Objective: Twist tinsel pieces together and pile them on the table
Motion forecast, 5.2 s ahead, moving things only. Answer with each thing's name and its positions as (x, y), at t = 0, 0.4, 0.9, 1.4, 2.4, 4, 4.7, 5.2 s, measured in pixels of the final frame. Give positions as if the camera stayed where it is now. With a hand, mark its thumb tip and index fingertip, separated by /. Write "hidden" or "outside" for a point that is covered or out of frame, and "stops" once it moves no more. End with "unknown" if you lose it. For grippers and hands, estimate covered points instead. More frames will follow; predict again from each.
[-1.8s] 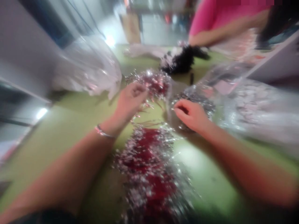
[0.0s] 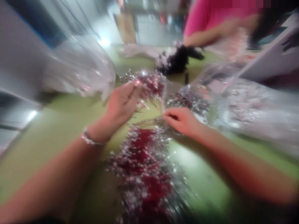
red strand with silver ends: (147, 121) (143, 126) hidden hidden hidden hidden hidden hidden
red strand with silver ends: hidden (149, 101) (153, 116) (155, 118) (161, 113) (135, 126) stops
left hand: (143, 88)/(148, 95) (148, 96)/(150, 102) (154, 116)/(150, 123) (155, 122)/(150, 129) (159, 114)/(155, 122) (144, 101)/(142, 97) (143, 109)/(148, 108) (142, 98)/(144, 98)
right hand: (163, 118)/(163, 123) (176, 109)/(174, 109) (174, 106)/(172, 108) (168, 111)/(166, 114) (167, 114)/(167, 119) (176, 109)/(177, 110) (176, 105)/(175, 106) (177, 103)/(172, 100)

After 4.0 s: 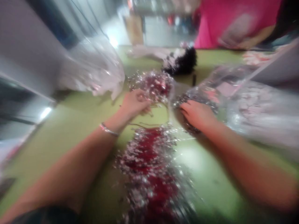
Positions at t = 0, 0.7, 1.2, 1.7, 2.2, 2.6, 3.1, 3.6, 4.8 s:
red strand with silver ends: hidden hidden (153, 102) (153, 102) (152, 101) (168, 109) (169, 112) (169, 115) (151, 125)
left hand: (151, 102)/(150, 98) (149, 109)/(154, 109) (149, 98)/(152, 98) unknown
right hand: (183, 110)/(183, 111) (183, 107)/(181, 108) (184, 105)/(179, 101) (180, 109)/(174, 108) (182, 108)/(176, 105) (175, 110)/(171, 109) (174, 113)/(174, 117) (172, 117)/(173, 122) (184, 108)/(183, 110)

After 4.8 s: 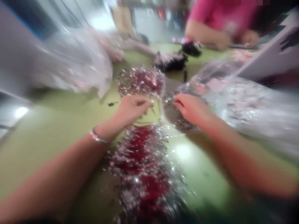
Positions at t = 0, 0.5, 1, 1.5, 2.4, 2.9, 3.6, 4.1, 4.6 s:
red strand with silver ends: (152, 108) (159, 110) (159, 109) (146, 124) (146, 124) hidden hidden hidden hidden
red strand with silver ends: hidden hidden hidden hidden (148, 97) (159, 110) (160, 118) (139, 124) (139, 124)
left hand: (153, 104)/(152, 108) (159, 111)/(158, 114) (158, 110)/(158, 114) (149, 108)/(156, 106) (148, 100)/(148, 101) (158, 111)/(158, 114) (156, 118)/(155, 119) (138, 104)/(143, 100) (145, 100)/(143, 92)
right hand: (176, 105)/(175, 107) (164, 111)/(162, 114) (166, 110)/(164, 113) (164, 113)/(165, 119) (170, 110)/(168, 111) (165, 111)/(162, 113) (163, 118)/(165, 123) (179, 101)/(178, 106) (178, 109)/(178, 111)

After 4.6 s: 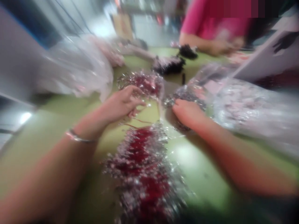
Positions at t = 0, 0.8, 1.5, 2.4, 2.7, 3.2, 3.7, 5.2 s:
red strand with silver ends: (144, 103) (159, 112) (156, 119) (141, 125) hidden hidden hidden hidden
red strand with silver ends: hidden hidden hidden hidden hidden (149, 101) (158, 110) (158, 112)
left hand: (144, 102)/(142, 95) (157, 114)/(154, 121) (152, 113)/(151, 115) (147, 107)/(148, 104) (147, 108)/(150, 109) (145, 105)/(148, 106) (156, 113)/(156, 117) (157, 114)/(152, 123)
right hand: (177, 110)/(177, 113) (163, 112)/(163, 116) (159, 120)/(162, 126) (174, 108)/(173, 110) (175, 103)/(175, 103) (174, 105)/(169, 104) (163, 111)/(158, 112) (163, 114)/(160, 117)

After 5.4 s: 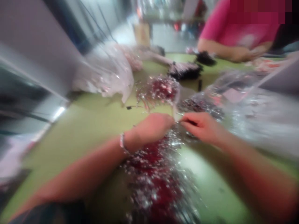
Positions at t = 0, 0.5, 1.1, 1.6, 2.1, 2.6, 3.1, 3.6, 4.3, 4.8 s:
red strand with silver ends: (176, 122) (150, 127) (150, 127) (150, 127) hidden hidden hidden hidden hidden hidden
red strand with silver ends: hidden hidden (158, 110) (158, 108) (169, 115) (174, 113) (174, 114) (175, 124) (156, 126) (156, 126)
left hand: (169, 124)/(168, 128) (140, 103)/(142, 103) (155, 103)/(155, 105) (157, 100)/(156, 95) (171, 104)/(167, 105) (171, 108)/(176, 98) (169, 114)/(168, 120) (167, 123)/(166, 127) (162, 112)/(159, 115) (159, 104)/(158, 103)
right hand: (181, 123)/(180, 128) (177, 125)/(175, 129) (188, 116)/(187, 116) (189, 112)/(184, 108) (173, 122)/(170, 124) (176, 121)/(174, 123) (179, 115)/(175, 116) (177, 125)/(182, 133) (185, 114)/(183, 114) (185, 112)/(182, 113)

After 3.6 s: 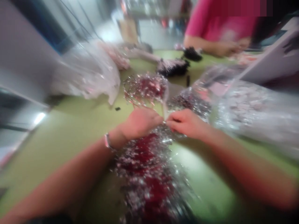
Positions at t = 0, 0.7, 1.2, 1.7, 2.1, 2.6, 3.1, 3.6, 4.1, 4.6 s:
red strand with silver ends: (164, 122) (145, 126) (145, 126) hidden hidden hidden hidden hidden hidden hidden
red strand with silver ends: hidden (153, 112) (152, 107) (158, 108) (164, 110) (163, 115) (144, 126) hidden hidden hidden
left hand: (157, 122)/(157, 125) (153, 111)/(150, 114) (148, 102)/(147, 102) unknown
right hand: (167, 122)/(172, 130) (176, 110)/(174, 111) (174, 109)/(172, 110) (174, 110)/(168, 106) (169, 110)/(166, 109) (169, 115)/(168, 120) (173, 108)/(169, 111) (165, 117)/(160, 115) (167, 113)/(165, 116) (177, 110)/(177, 114)

